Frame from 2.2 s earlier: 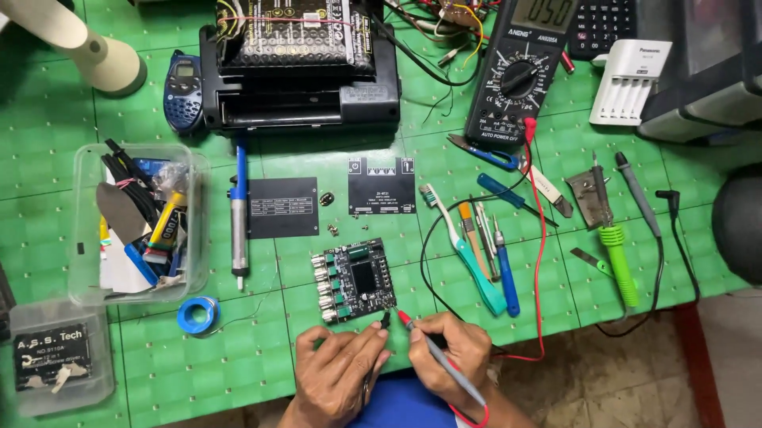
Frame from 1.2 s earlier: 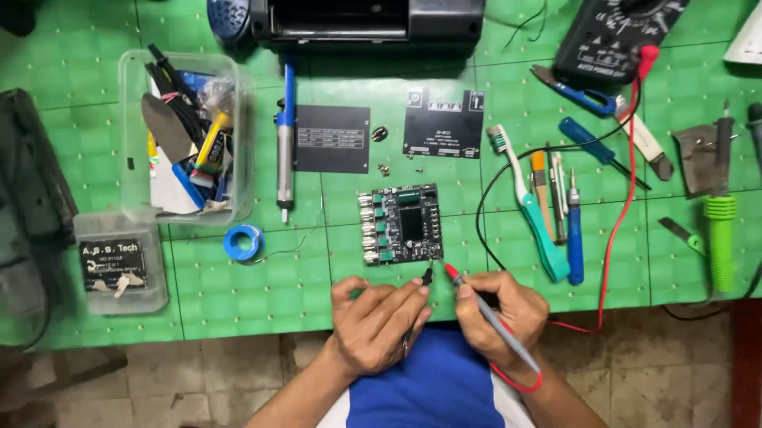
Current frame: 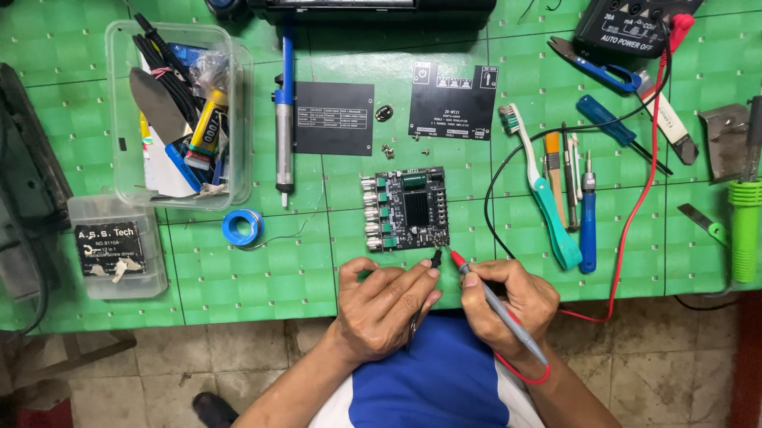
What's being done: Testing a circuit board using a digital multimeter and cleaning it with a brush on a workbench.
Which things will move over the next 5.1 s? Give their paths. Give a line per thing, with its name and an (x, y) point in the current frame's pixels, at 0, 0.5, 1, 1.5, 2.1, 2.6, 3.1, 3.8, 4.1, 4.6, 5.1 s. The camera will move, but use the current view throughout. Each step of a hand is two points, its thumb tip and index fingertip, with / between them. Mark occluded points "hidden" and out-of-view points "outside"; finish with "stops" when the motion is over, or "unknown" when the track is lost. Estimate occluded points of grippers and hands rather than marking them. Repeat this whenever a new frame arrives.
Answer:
red and grey multimeter probe: (498, 307) (496, 309) (495, 308) (496, 309) (503, 310) (503, 308) (503, 308) (505, 308) (510, 303) (526, 282) (521, 284)
black multimeter probe: (425, 284) (427, 288) (429, 289) (429, 289) (406, 281) (402, 280) (387, 274) (379, 275) (391, 269) (394, 265) (404, 258)
left hand: (440, 288)/(435, 274) (442, 292)/(439, 277) (444, 294)/(441, 277) (443, 294)/(441, 278) (416, 294)/(418, 277) (414, 291)/(416, 277) (395, 292)/(396, 273) (380, 299)/(385, 269) (397, 280)/(401, 260) (401, 266)/(405, 253) (421, 249)/(422, 241)
right hand: (470, 273)/(476, 271) (470, 276)/(477, 274) (471, 278)/(474, 275) (470, 279)/(474, 277) (477, 278)/(486, 272) (477, 274)/(486, 271) (476, 274)/(485, 270) (479, 272)/(488, 270) (481, 269)/(490, 266) (492, 252)/(498, 244) (487, 250)/(490, 254)

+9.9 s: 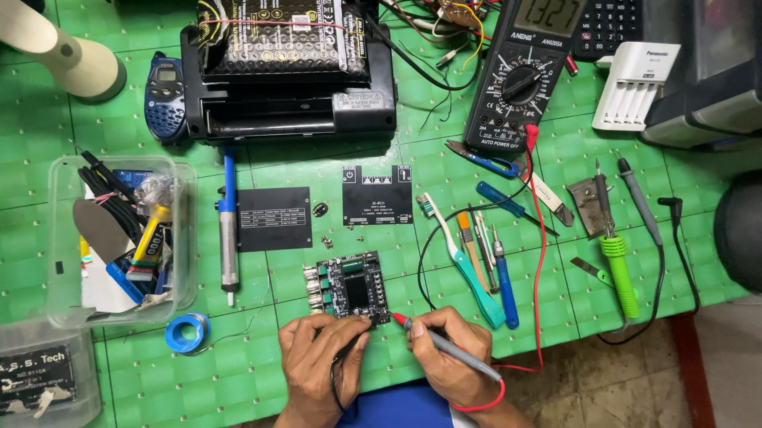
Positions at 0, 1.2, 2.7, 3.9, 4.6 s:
red and grey multimeter probe: (445, 346) (453, 347) (433, 370) (433, 373) (403, 341)
black multimeter probe: (349, 346) (311, 357) (296, 386) (301, 387) (266, 378)
left hand: (366, 333)/(368, 321) (325, 337)/(329, 323) (301, 384)/(308, 370) (308, 380)/(314, 369) (260, 379)/(283, 359)
right hand: (416, 324)/(417, 327) (424, 318)/(426, 316) (403, 346)/(409, 336) (404, 349)/(408, 346) (364, 343)/(384, 309)

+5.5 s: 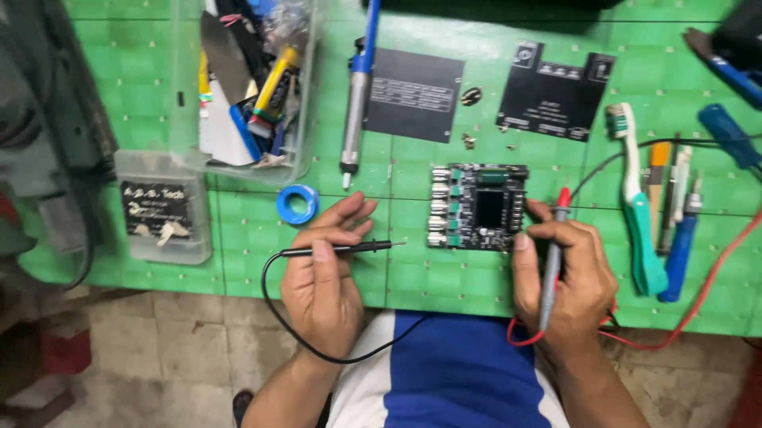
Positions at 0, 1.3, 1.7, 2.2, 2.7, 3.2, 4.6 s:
red and grey multimeter probe: (554, 260) (552, 259) (561, 254) (578, 245) (579, 249) (571, 247) (569, 248)
black multimeter probe: (341, 250) (367, 271) (416, 241) (411, 238) (407, 235) (395, 233) (392, 230)
left hand: (319, 243)/(352, 243) (354, 265)/(383, 269) (405, 231)/(432, 244) (402, 227)/(428, 241) (394, 225)/(425, 236) (382, 222)/(416, 232) (376, 218)/(406, 228)
right hand: (525, 235)/(535, 229) (523, 235)/(532, 227) (526, 234)/(535, 221) (529, 225)/(549, 215) (530, 235)/(551, 228) stops

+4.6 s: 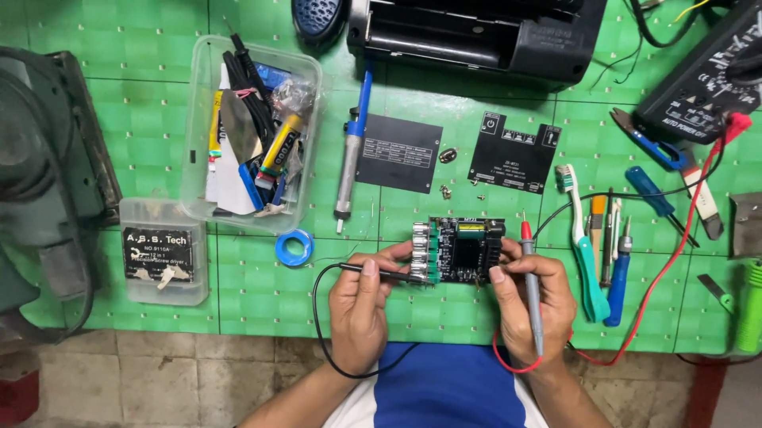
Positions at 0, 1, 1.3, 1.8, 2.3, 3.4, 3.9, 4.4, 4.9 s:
right hand: (496, 273)/(513, 268) (481, 297)/(509, 285) (481, 295)/(508, 283) (500, 270)/(515, 260) (496, 266)/(510, 257) stops

